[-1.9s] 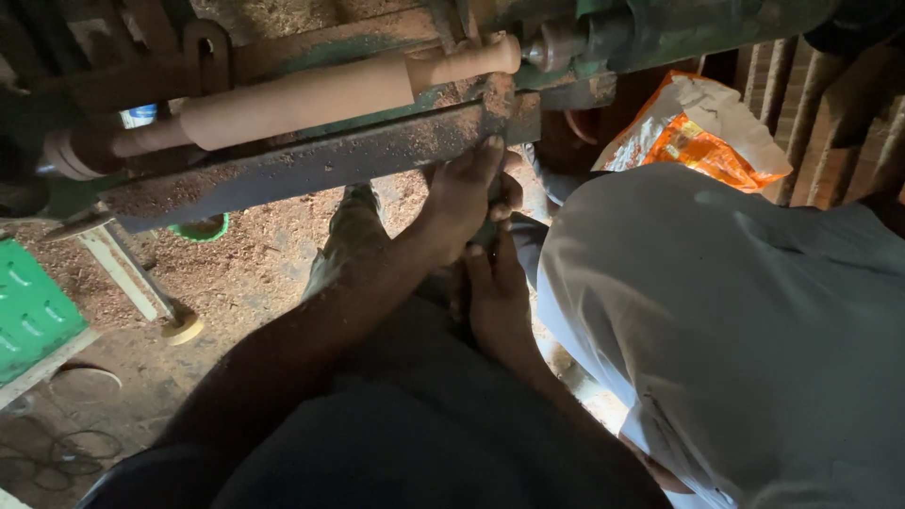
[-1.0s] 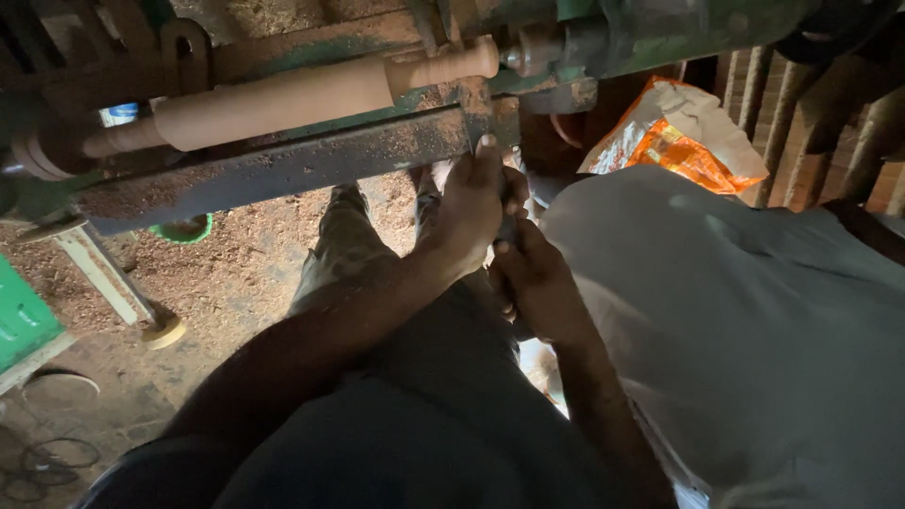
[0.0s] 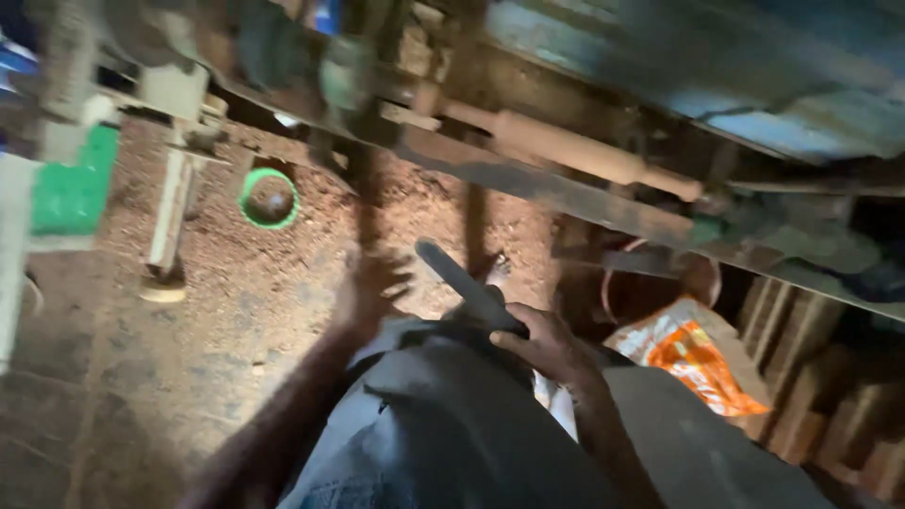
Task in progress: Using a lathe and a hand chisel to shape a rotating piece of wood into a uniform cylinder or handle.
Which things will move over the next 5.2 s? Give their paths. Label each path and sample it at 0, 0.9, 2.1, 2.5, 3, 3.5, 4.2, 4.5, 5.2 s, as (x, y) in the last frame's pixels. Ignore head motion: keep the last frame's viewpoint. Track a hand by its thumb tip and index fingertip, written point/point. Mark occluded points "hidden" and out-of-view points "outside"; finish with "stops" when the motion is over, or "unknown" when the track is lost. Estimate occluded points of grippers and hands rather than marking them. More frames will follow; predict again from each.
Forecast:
narrow dark round-nosed chisel: (471, 290) (664, 256) (657, 245) (655, 251) (638, 256) (523, 229) (51, 382) outside outside
left hand: (363, 252)/(393, 251) (643, 217)/(659, 240) (635, 213)/(652, 240) (645, 215)/(652, 249) (643, 222)/(637, 246) (510, 305)/(512, 264) outside (30, 299)/outside (175, 355)/(118, 322)
right hand: (494, 340)/(496, 313) (642, 303)/(668, 283) (637, 295)/(660, 272) (629, 296)/(654, 277) (598, 296)/(626, 276) (477, 336)/(479, 297) (130, 391)/(108, 349) (99, 423)/(75, 386) (127, 318)/(154, 320)

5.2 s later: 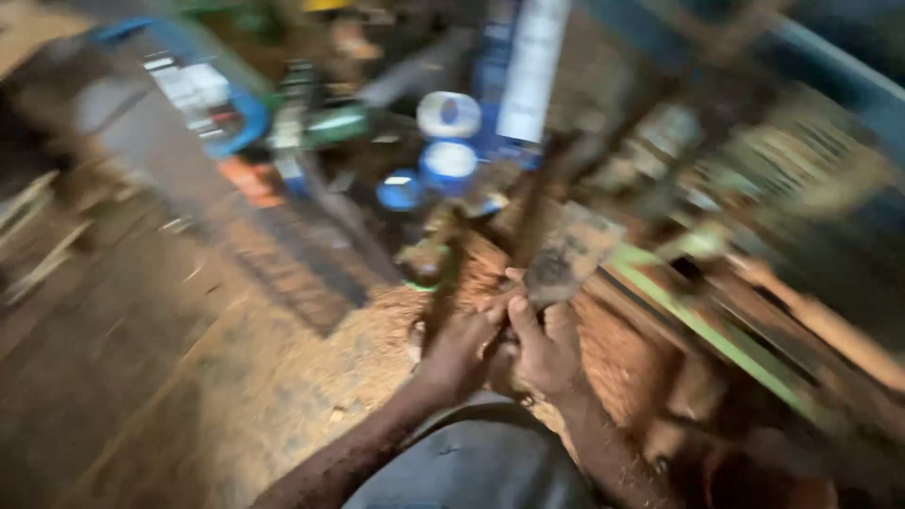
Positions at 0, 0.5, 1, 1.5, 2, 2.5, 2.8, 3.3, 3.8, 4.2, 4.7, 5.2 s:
wide flat steel chisel: (554, 271) (812, 483) outside outside outside outside outside outside outside outside outside outside
left hand: (511, 343)/(516, 302) (749, 405)/(742, 405) (866, 469)/(838, 479) (850, 476)/(837, 490) (882, 480)/(865, 494) (890, 486)/(876, 508) (874, 484)/(862, 502) (900, 488)/outside (893, 489)/outside (901, 491)/outside (881, 486)/(867, 500) (885, 488)/(867, 506)
right hand: (511, 301)/(494, 310) (711, 477)/(701, 464) outside outside outside outside outside outside outside outside outside outside

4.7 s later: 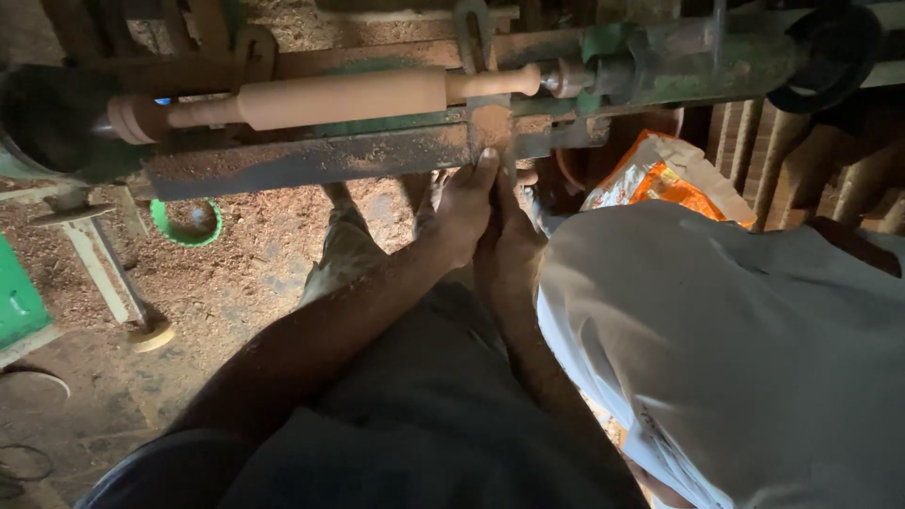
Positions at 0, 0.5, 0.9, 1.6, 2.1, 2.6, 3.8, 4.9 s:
left hand: (486, 155)/(507, 166) (488, 154)/(506, 176) (488, 155)/(508, 180) (485, 155)/(510, 170) (487, 156)/(524, 179) (489, 157)/(509, 175) stops

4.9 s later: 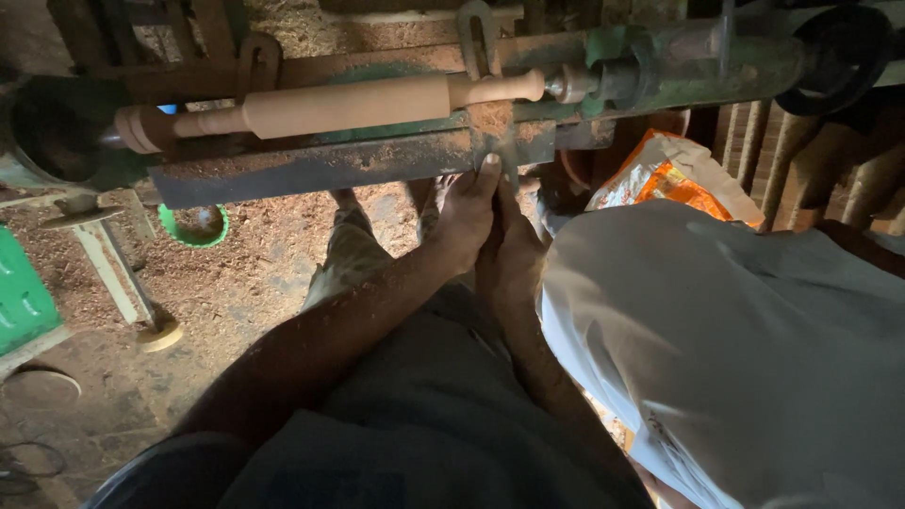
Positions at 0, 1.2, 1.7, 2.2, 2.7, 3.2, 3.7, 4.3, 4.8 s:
wide flat steel chisel: (493, 148) (417, 215) (303, 330) outside outside hidden hidden hidden hidden
left hand: (491, 160)/(511, 180) (395, 206)/(409, 203) (249, 320)/(267, 324) outside outside outside/(40, 487) outside (560, 198)/(569, 204) (641, 96)/(652, 122)
right hand: (490, 207)/(502, 175) (465, 270)/(470, 228) (374, 351)/(344, 301) outside (8, 473)/outside (26, 489)/(28, 480) (242, 494)/(229, 464) (551, 305)/(581, 255) (653, 227)/(677, 180)

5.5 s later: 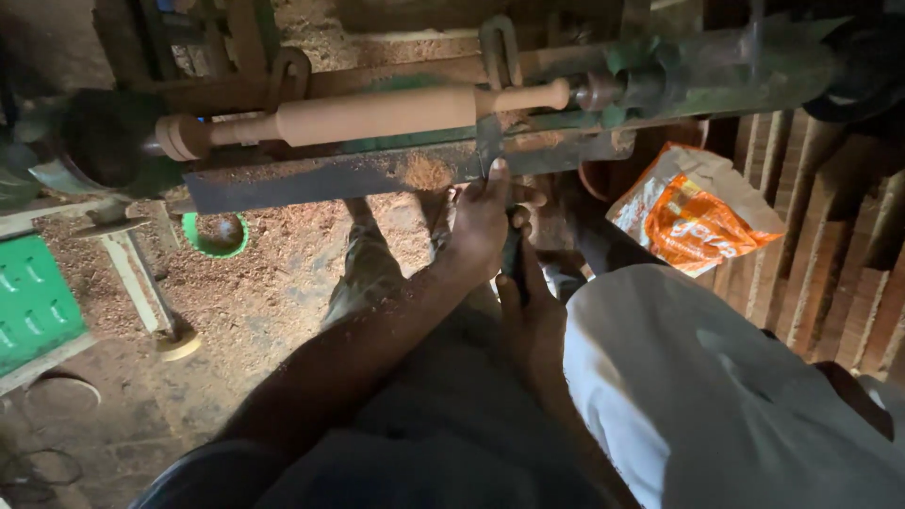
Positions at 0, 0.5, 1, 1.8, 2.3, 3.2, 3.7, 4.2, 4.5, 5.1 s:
narrow dark round-nosed chisel: (505, 209) (518, 188) (539, 175) (593, 186) (627, 167) (624, 168) (641, 167) (641, 170) (648, 168) (649, 162)
left hand: (500, 161)/(522, 183) (508, 163)/(529, 175) (510, 165)/(530, 190) (536, 178)/(555, 201) (538, 173)/(558, 199) (540, 170)/(565, 199) (549, 176)/(564, 200) (549, 171)/(569, 196) (551, 166)/(567, 191) (550, 165)/(569, 179)
right hand: (501, 279)/(531, 236) (500, 285)/(530, 236) (502, 288)/(532, 238) (514, 298)/(547, 257) (521, 292)/(553, 251) (541, 291)/(567, 249) (536, 293)/(564, 251) (549, 287)/(574, 248) (557, 289)/(580, 244) (575, 282)/(595, 231)

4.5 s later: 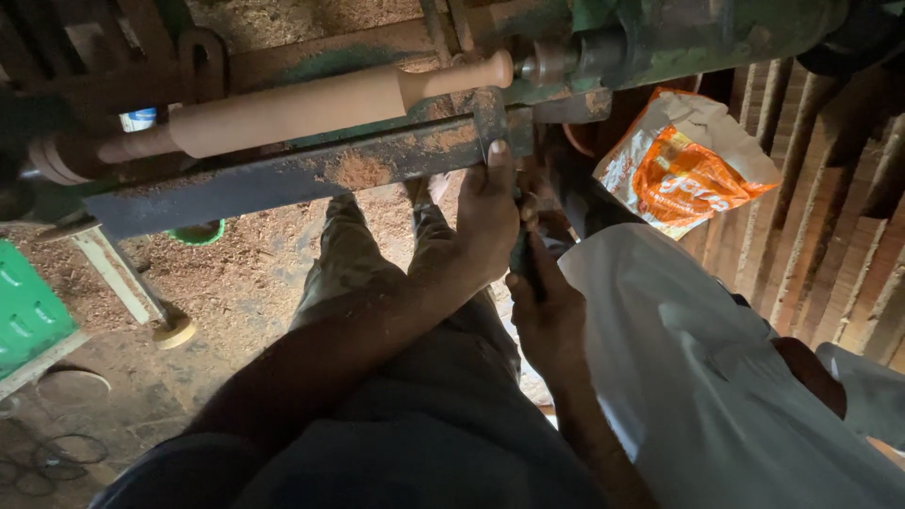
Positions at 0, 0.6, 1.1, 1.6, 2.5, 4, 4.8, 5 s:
narrow dark round-nosed chisel: (513, 195) (520, 191) (527, 187) (508, 207) (504, 212) (229, 275) (117, 251) (124, 246)
left hand: (499, 143)/(520, 169) (498, 142)/(522, 156) (501, 137)/(532, 157) (496, 155)/(524, 169) (483, 225)/(475, 195) (239, 317)/(252, 283) (114, 206)/(164, 231) (116, 202)/(164, 231)
right hand: (511, 278)/(536, 228) (528, 271)/(550, 214) (548, 267)/(560, 215) (514, 286)/(528, 232) (527, 286)/(536, 235) (276, 344)/(279, 305) (90, 338)/(101, 328) (100, 330)/(110, 322)

